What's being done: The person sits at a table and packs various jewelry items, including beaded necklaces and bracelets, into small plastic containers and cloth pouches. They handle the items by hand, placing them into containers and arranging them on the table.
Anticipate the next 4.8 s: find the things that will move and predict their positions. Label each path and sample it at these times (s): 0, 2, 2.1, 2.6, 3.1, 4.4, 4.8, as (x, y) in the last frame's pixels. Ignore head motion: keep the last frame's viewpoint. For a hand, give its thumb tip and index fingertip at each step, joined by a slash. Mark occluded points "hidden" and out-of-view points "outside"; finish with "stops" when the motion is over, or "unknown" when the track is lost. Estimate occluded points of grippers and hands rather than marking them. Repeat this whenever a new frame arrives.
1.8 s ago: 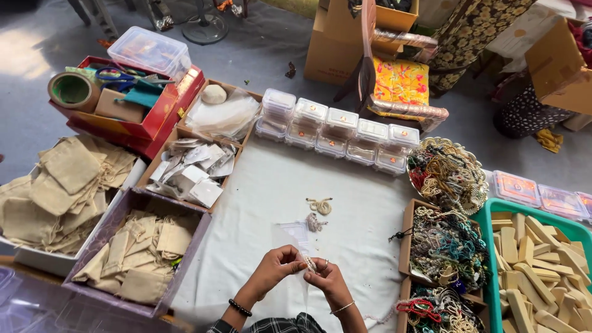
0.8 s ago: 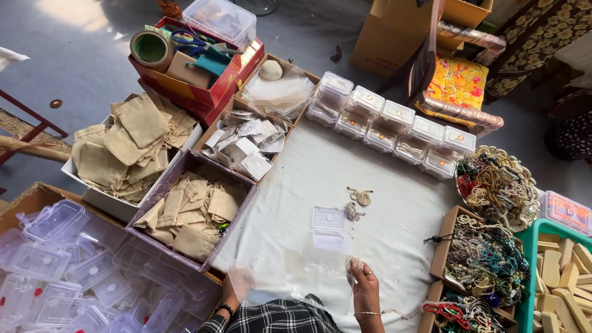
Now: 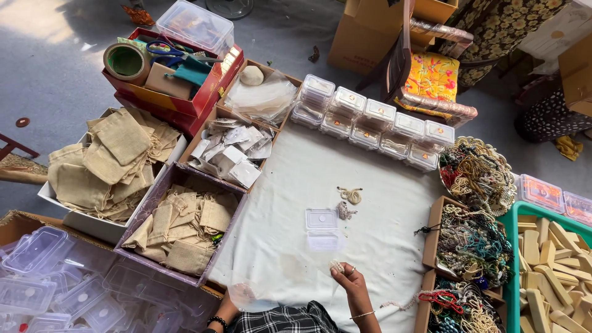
cream bead necklace: (337, 268) hidden hidden (328, 190) (317, 100) (326, 129) (363, 242)
clear plastic bag: hidden (365, 229) (367, 228) (295, 192) stops
clear plastic bag: (242, 293) hidden (277, 265) (313, 183) (301, 96) (279, 89) (275, 78)
round pale stone: (252, 76) (252, 76) (252, 76) (252, 76) (252, 76) (268, 98) (261, 96)
left hand: (254, 293)/(251, 292) (242, 298)/(242, 276) (258, 271)/(261, 249) (281, 222)/(296, 202) (252, 93)/(251, 84) (274, 110)/(258, 94) (275, 117)/(271, 103)
right hand: (333, 270)/(331, 268) (349, 222)/(346, 223) (354, 224)/(348, 222) (329, 192)/(323, 183) (313, 96)/(313, 97) (333, 123)/(328, 122) (359, 239)/(363, 237)

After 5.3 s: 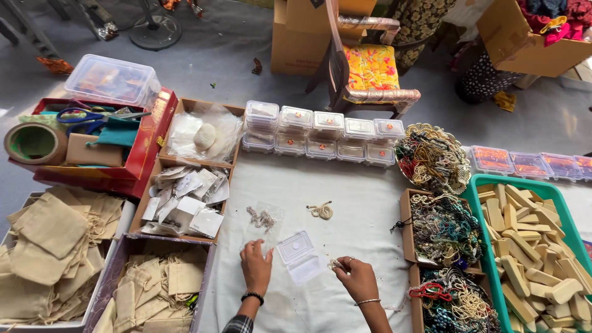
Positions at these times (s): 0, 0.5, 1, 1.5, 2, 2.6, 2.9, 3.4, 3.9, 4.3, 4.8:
cream bead necklace: (337, 265) (341, 247) (319, 224) stops
grey-pink bead necklace: (261, 218) (261, 218) (256, 246) (251, 245) (271, 235) (269, 241) (288, 260) hidden hidden hidden hidden
small clear hinged plastic box: (300, 257) (300, 257) (300, 257) (300, 257) (300, 257) (300, 257) (307, 256) (318, 254) (326, 235) stops
clear plastic bag: (262, 228) (254, 245) (267, 270) (250, 279) (250, 279) (250, 279) (250, 279) (259, 270) (274, 276) (274, 262) (269, 263)
left hand: (271, 251)/(262, 241) (267, 271)/(251, 258) (272, 286)/(258, 271) (255, 267)/(253, 249) (252, 243)/(259, 239) (257, 236)/(266, 228) (281, 256)/(298, 257) (258, 277)/(234, 245) (276, 275)/(278, 260) (262, 257)/(267, 251) (281, 287)/(270, 265)
right hand: (335, 268)/(338, 261) (343, 247)/(342, 242) (262, 260)/(260, 241) (268, 258)/(269, 249) (295, 230)/(295, 227) (270, 256)/(272, 242) (295, 240)/(283, 238) (290, 294)/(301, 275) (302, 253)/(284, 260) (289, 258)/(288, 256) (302, 269)/(289, 260)

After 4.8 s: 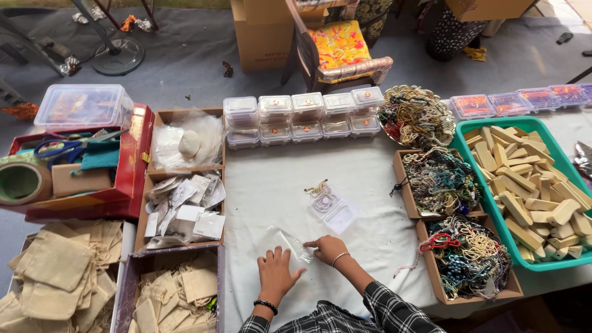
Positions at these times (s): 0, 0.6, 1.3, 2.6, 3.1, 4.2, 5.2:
clear plastic bag: (285, 248) (281, 251) (296, 254) (336, 256) (351, 258) (357, 245) (349, 262)
left hand: (302, 270)/(287, 252) (297, 260)/(295, 260) (318, 263)/(305, 266) (322, 246)/(323, 244) (333, 250)/(340, 248) (338, 244)/(343, 243) (331, 289)/(336, 283)
right hand: (318, 250)/(304, 244) (312, 249)/(311, 249) (313, 256)/(318, 257) (336, 243)/(328, 242) (371, 249)/(344, 220) (363, 244)/(363, 242) (376, 282)/(365, 278)

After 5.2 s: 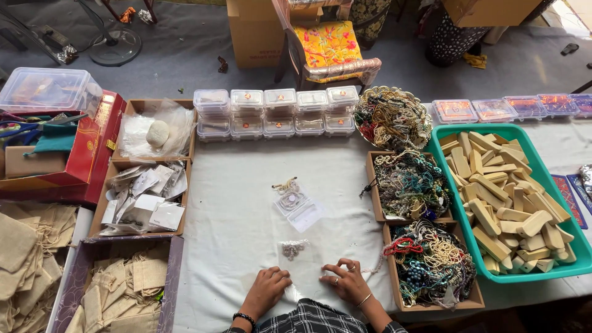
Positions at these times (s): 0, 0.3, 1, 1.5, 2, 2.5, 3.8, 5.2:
grey-pink bead necklace: (292, 250) (292, 250) (292, 250) (292, 250) (292, 250) (293, 250) (310, 259) (288, 270)
clear plastic bag: (298, 262) (297, 263) (296, 260) (293, 257) (294, 256) (296, 256) (310, 259) (288, 269)
left hand: (283, 288)/(289, 282) (287, 281)/(288, 278) (286, 277)/(287, 273) (293, 278)/(282, 272) (284, 285)/(285, 269) (281, 263)/(282, 261) (314, 271)/(314, 266) (281, 255)/(297, 256)
right hand: (332, 285)/(320, 281) (317, 286)/(320, 280) (317, 262)/(325, 257) (303, 270)/(315, 262) (310, 280)/(304, 269) (310, 275)/(311, 262) (316, 254)/(306, 246) (299, 274)/(296, 243)

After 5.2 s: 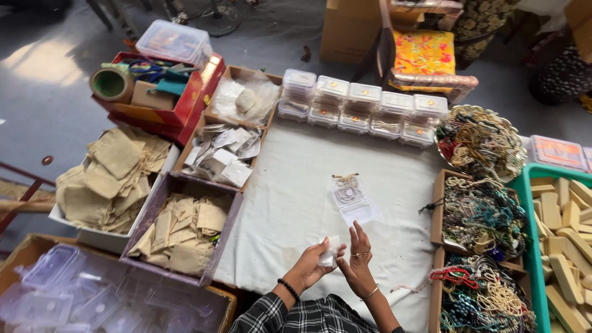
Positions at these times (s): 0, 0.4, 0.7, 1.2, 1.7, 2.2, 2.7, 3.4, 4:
grey-pink bead necklace: (327, 253) (309, 239) (321, 246) (331, 249) (348, 260) (358, 260) (349, 266) (359, 273) (330, 258)
clear plastic bag: (327, 253) (308, 238) (320, 244) (331, 247) (349, 258) (358, 258) (350, 264) (360, 272) (329, 260)
small beige drawstring pouch: hidden hidden hidden hidden hidden (185, 198) (175, 200) (274, 214) (196, 200)
left hand: (325, 238)/(339, 244) (295, 228)/(307, 224) (313, 237)/(320, 232) (204, 210)/(189, 208) (200, 212)/(181, 201) (190, 210)/(192, 200) (181, 207)/(178, 208) (268, 204)/(258, 192) (326, 263)/(324, 255)
right hand: (341, 259)/(343, 230) (319, 251)/(318, 243) (326, 243)/(321, 243) (335, 246)/(335, 243) (352, 259)/(353, 260) (361, 261)/(363, 259) (353, 266)/(360, 262) (356, 285)/(358, 274) (336, 266)/(341, 252)

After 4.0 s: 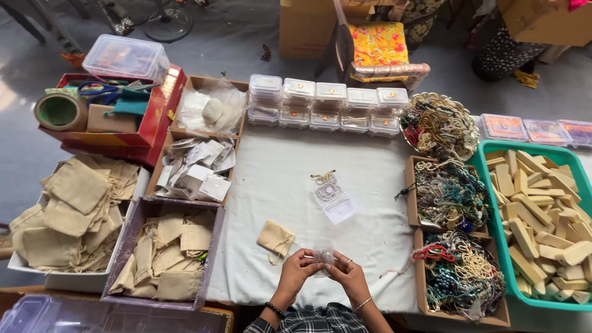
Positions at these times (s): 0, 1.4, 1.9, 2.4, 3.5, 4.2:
grey-pink bead necklace: (323, 258) hidden (338, 253) (349, 260) (300, 242) hidden
clear plastic bag: (323, 260) hidden (338, 255) (348, 263) (299, 243) hidden
large beige drawstring pouch: (77, 186) (73, 172) (213, 197) (273, 228) (268, 236) (278, 235)
left hand: (321, 263)/(317, 256) (116, 189)/(113, 175) (210, 191)/(205, 179) (308, 255)/(299, 234) (292, 240)/(290, 240) (301, 247)/(300, 245)

